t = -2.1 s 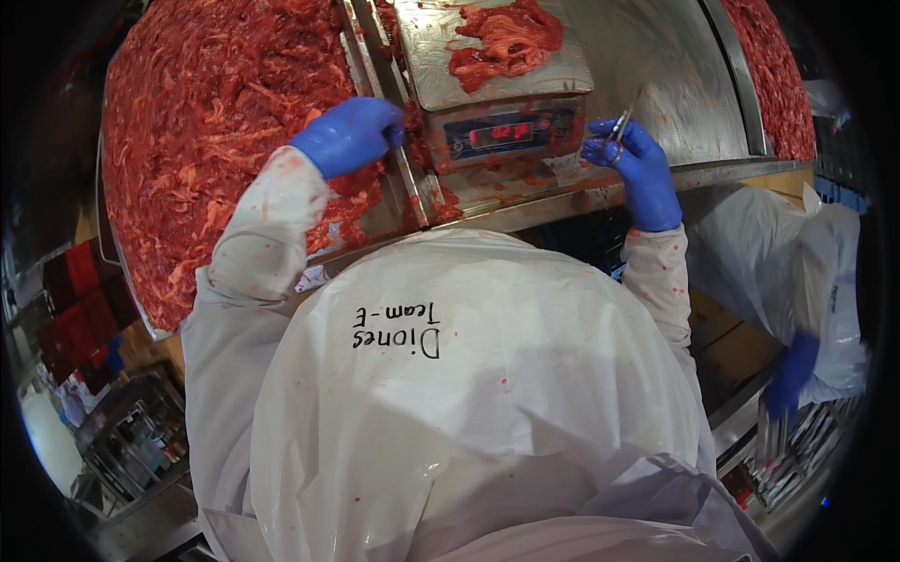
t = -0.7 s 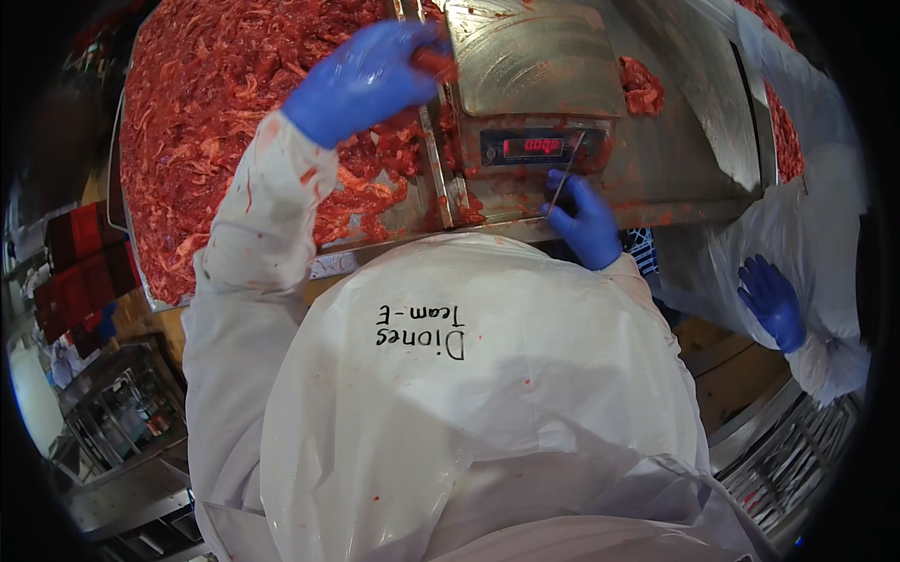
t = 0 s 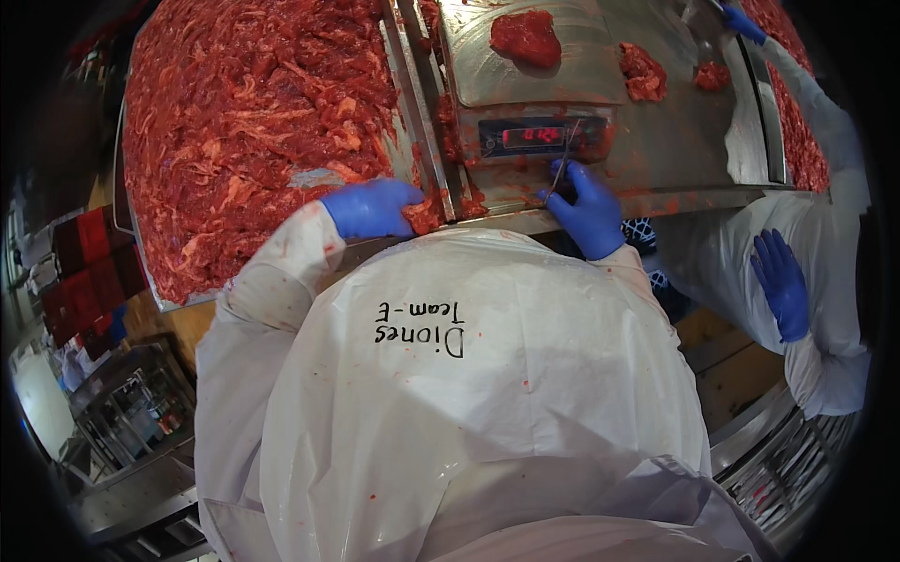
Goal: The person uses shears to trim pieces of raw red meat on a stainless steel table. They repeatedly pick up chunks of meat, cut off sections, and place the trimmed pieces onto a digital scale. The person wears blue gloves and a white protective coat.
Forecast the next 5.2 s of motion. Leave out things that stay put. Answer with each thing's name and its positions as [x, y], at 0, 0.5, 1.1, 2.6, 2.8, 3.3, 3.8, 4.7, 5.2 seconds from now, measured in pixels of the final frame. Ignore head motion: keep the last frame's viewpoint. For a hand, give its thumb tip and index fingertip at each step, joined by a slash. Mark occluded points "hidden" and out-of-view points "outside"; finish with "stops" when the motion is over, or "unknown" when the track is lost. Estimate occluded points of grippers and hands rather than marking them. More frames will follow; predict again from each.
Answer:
metal shears: [564, 160] [585, 181] [570, 127] [576, 60] [543, 124] [520, 126] [429, 148] [590, 23] [568, 153]
left hand: [412, 232]/[422, 203] [386, 67]/[386, 55] [460, 80]/[461, 58] [483, 66]/[496, 34] [486, 98]/[493, 85] [463, 92]/[459, 77] [374, 100]/[376, 84] [353, 184]/[335, 160] [393, 99]/[388, 84]
right hand: [540, 194]/[558, 167] [563, 193]/[572, 172] [564, 158]/[559, 144] [539, 101]/[531, 79] [547, 167]/[538, 149] [522, 150]/[512, 154] [452, 200]/[443, 187] [556, 42]/[596, 17] [541, 187]/[555, 153]

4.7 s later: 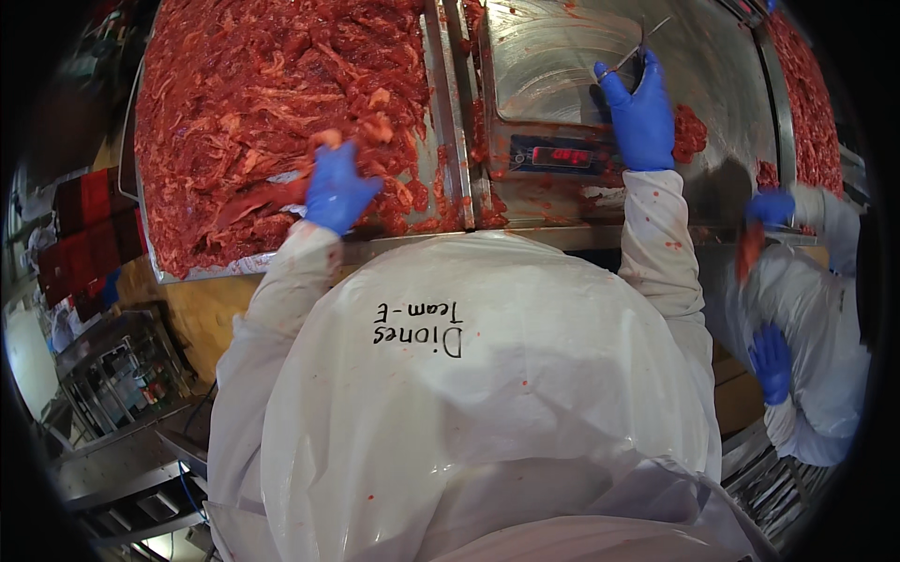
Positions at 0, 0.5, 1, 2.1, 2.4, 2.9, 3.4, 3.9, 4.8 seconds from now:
metal shears: [633, 52] [593, 176] [592, 192] [628, 111] [637, 155] [554, 130] [527, 205] [649, 70] [582, 190]
ragged red meat portion: hidden [428, 130] [593, 81] [604, 79] [595, 79] [594, 78] [597, 76] [600, 73] [676, 56]
left hand: [372, 179]/[356, 152] [427, 99]/[422, 83] [579, 40]/[597, 13] [535, 105]/[533, 89] [502, 85]/[494, 66] [505, 96]/[499, 86] [375, 115]/[367, 98] [567, 80]/[601, 40] [487, 73]/[492, 57]
right hand: [598, 66]/[639, 46] [563, 205]/[580, 174] [572, 206]/[585, 184] [614, 137]/[601, 116] [643, 205]/[608, 180] [552, 150]/[532, 153] [527, 238]/[516, 223] [603, 106]/[598, 85] [561, 217]/[571, 193]

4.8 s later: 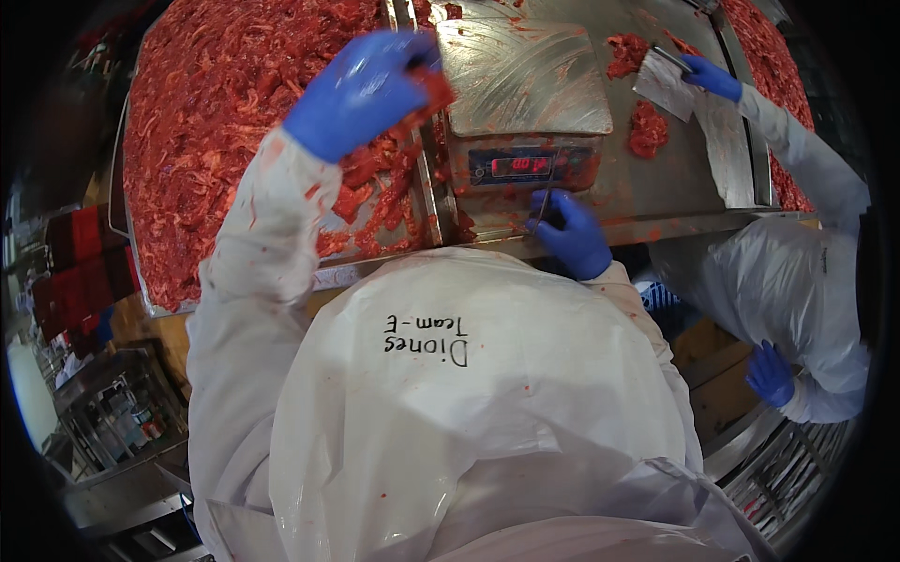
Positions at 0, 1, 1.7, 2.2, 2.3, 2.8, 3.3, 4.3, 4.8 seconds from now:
metal shears: [546, 197] [539, 199] [631, 157] [600, 90] [624, 26] [688, 58] [586, 188] [497, 145] [517, 171]
meat portion with fat knob: [433, 87] [532, 82] [532, 82] [532, 82] [532, 82] [532, 82] [532, 82] [518, 78] [516, 81]
fatty meat strip: hidden [520, 106] [539, 85] [566, 144] [594, 47] outside hidden hidden hidden
red meat strip: hidden hidden hidden hidden [351, 209] [374, 204] [486, 125] [460, 120] [454, 134]
left hand: [433, 94]/[438, 79] [483, 131]/[506, 98] [560, 60]/[566, 48] [388, 126]/[395, 110] [378, 138]/[382, 119] [370, 212]/[373, 197] [512, 73]/[529, 54] [425, 186]/[431, 166] [406, 172]/[414, 154]
right hand: [527, 226]/[536, 201] [524, 229]/[538, 202] [591, 167]/[593, 141] [584, 161]/[574, 132] [616, 57]/[607, 41] [649, 67]/[659, 42] [568, 202]/[577, 185] [498, 175]/[483, 173] [521, 195]/[510, 195]

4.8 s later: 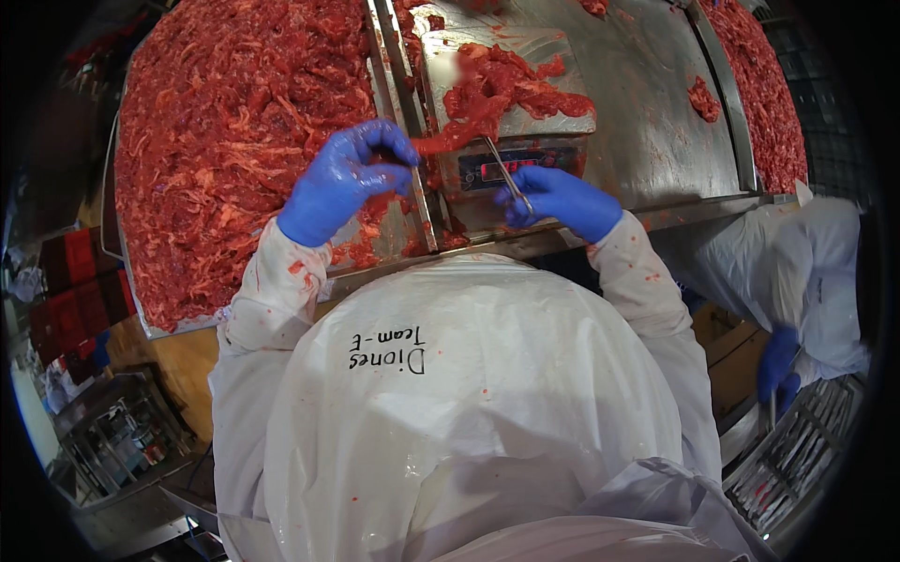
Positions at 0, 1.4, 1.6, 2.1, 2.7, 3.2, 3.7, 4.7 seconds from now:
metal shears: [508, 174] [535, 165] [510, 150] [517, 154] [510, 212] [531, 100] [557, 74] [529, 178]
meat portion with fat knob: [503, 87] [504, 91] [504, 86] [501, 88] [502, 85] [513, 78] [616, 116] [616, 116]
left hand: [402, 178]/[409, 161] [444, 141]/[443, 131] [461, 137]/[462, 126] [447, 139]/[449, 128] [360, 135]/[358, 116] [450, 92]/[466, 45] [258, 146]/[233, 135] [423, 84]/[425, 60]
right hand: [513, 197]/[502, 199] [541, 205]/[528, 203] [520, 178]/[509, 183] [514, 167]/[512, 176] [518, 240]/[506, 225] [493, 144]/[486, 117] [527, 87]/[553, 56] [517, 211]/[518, 196]

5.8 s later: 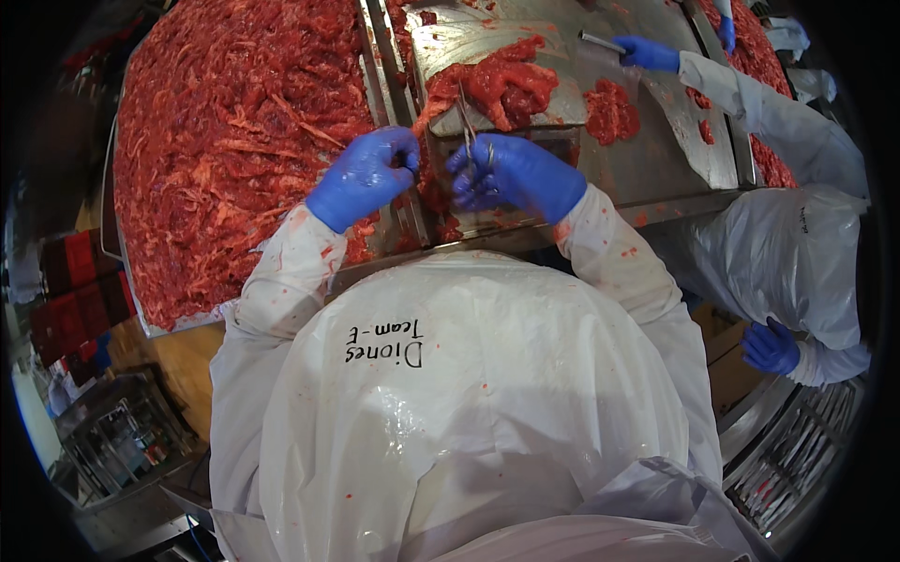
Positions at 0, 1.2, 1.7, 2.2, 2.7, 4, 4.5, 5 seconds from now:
metal shears: [468, 132] [614, 143] [596, 162] [525, 137] [498, 140] [467, 130] [551, 191] [503, 100]
left hand: [413, 178]/[417, 170] [377, 197]/[381, 184] [355, 90]/[352, 76] [438, 130]/[433, 117] [435, 130]/[438, 122] [428, 155]/[430, 144] [308, 158]/[297, 129] [425, 86]/[428, 45]
right hand: [465, 145]/[455, 160] [591, 166]/[581, 150] [577, 178]/[567, 167] [529, 169]/[518, 174] [500, 164]/[497, 175] [470, 151]/[458, 160] [545, 213]/[533, 202] [476, 140]/[466, 115]

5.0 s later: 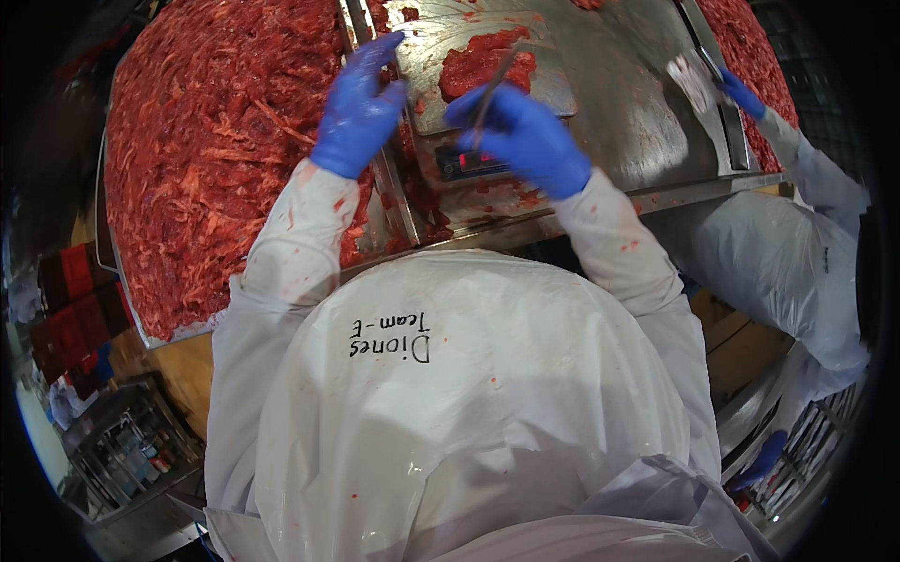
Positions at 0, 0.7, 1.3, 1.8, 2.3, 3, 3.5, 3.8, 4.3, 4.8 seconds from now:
metal shears: [489, 96] [566, 154] [540, 167] [560, 32] [534, 182] [525, 194] [528, 187] [530, 184] [568, 88] [618, 116]
handful of red meat scraps: hidden hidden hidden hidden [359, 133] [461, 70] [461, 70] [461, 70] [461, 70] [524, 72]
marbled meat piece: hidden hidden hidden hidden hidden [416, 201] [520, 94] [531, 73] [535, 72] [540, 82]
left hand: [409, 85]/[411, 43] [396, 254]/[396, 249] [378, 92]/[382, 75] [284, 130]/[261, 111] [352, 129]/[353, 115] [398, 250]/[397, 225] [453, 103]/[472, 62] [348, 196]/[352, 186] [429, 97]/[403, 31] [531, 125]/[514, 42]
right hand: [462, 138]/[452, 113] [542, 197]/[537, 176] [511, 188]/[509, 153] [533, 47]/[562, 27] [515, 209]/[525, 181] [511, 209]/[526, 186] [514, 208]/[528, 187] [516, 208]/[528, 182] [523, 90]/[551, 63] [621, 106]/[599, 95]

